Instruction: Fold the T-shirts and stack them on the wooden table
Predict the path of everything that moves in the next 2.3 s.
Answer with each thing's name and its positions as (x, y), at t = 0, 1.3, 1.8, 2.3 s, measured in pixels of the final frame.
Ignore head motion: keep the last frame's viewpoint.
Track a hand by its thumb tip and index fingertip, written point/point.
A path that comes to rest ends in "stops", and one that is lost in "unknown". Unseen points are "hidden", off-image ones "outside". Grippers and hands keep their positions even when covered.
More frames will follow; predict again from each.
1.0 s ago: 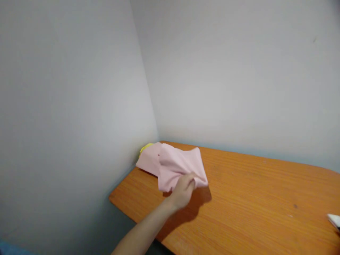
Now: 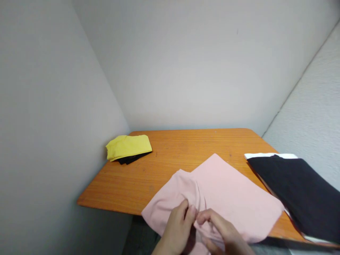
pink T-shirt: (218, 198) (234, 245) (215, 200) (204, 173)
left hand: (195, 209)/(195, 216) outside/(95, 235) unknown

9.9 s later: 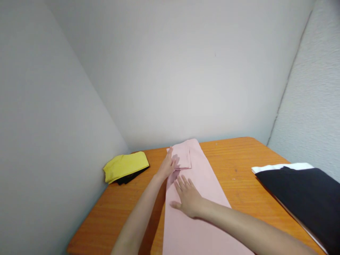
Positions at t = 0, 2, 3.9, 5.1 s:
pink T-shirt: (198, 195) outside (221, 187) (221, 187)
yellow T-shirt: (125, 166) (125, 166) (125, 166) (113, 170)
left hand: (176, 159)/(176, 150) outside/(156, 244) unknown
right hand: (170, 202)/(175, 181) outside unknown

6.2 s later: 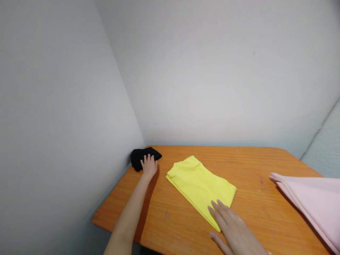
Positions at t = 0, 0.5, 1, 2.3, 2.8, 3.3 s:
yellow T-shirt: (201, 188) (187, 229) (169, 223) (215, 204) (206, 193) (201, 200)
left hand: (157, 162)/(155, 159) (192, 201)/(194, 197) (211, 224)/(198, 220) (120, 152)/(114, 140) (187, 161)/(185, 153) (178, 199)/(181, 185)
right hand: (216, 233)/(210, 211) (215, 212)/(209, 203) (215, 230)/(208, 226) unknown

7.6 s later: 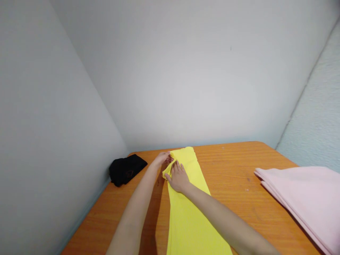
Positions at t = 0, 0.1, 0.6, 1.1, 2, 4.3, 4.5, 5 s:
yellow T-shirt: (192, 205) (194, 205) (198, 228) (198, 228) (201, 238) outside stops
black T-shirt with heart logo: (126, 169) (126, 169) (126, 169) (126, 169) (126, 169) (166, 193) (187, 220) outside
left hand: (174, 155)/(173, 155) (178, 158)/(177, 158) (185, 174)/(184, 164) outside (187, 216)/(180, 210) (169, 223)/(160, 199) (183, 246)/(180, 226) outside
right hand: (165, 175)/(172, 165) (165, 186)/(173, 173) outside outside outside/(234, 252) (221, 250)/(215, 230) (202, 247)/(200, 234) unknown

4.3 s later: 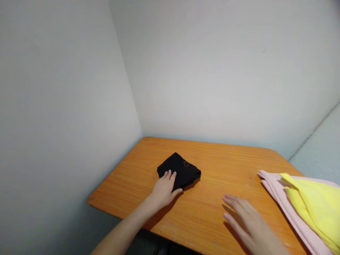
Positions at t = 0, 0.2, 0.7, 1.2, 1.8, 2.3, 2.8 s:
black T-shirt with heart logo: (179, 172) (195, 194) (212, 233) (221, 190) (195, 169) (195, 184) (194, 180)
left hand: (181, 190)/(174, 173) (192, 204)/(190, 194) (146, 209)/(151, 197) (139, 113)/(132, 107) (177, 166)/(176, 158) (179, 182)/(174, 172) (183, 163)/(181, 154)
right hand: (222, 216)/(219, 205) (207, 209)/(206, 203) unknown

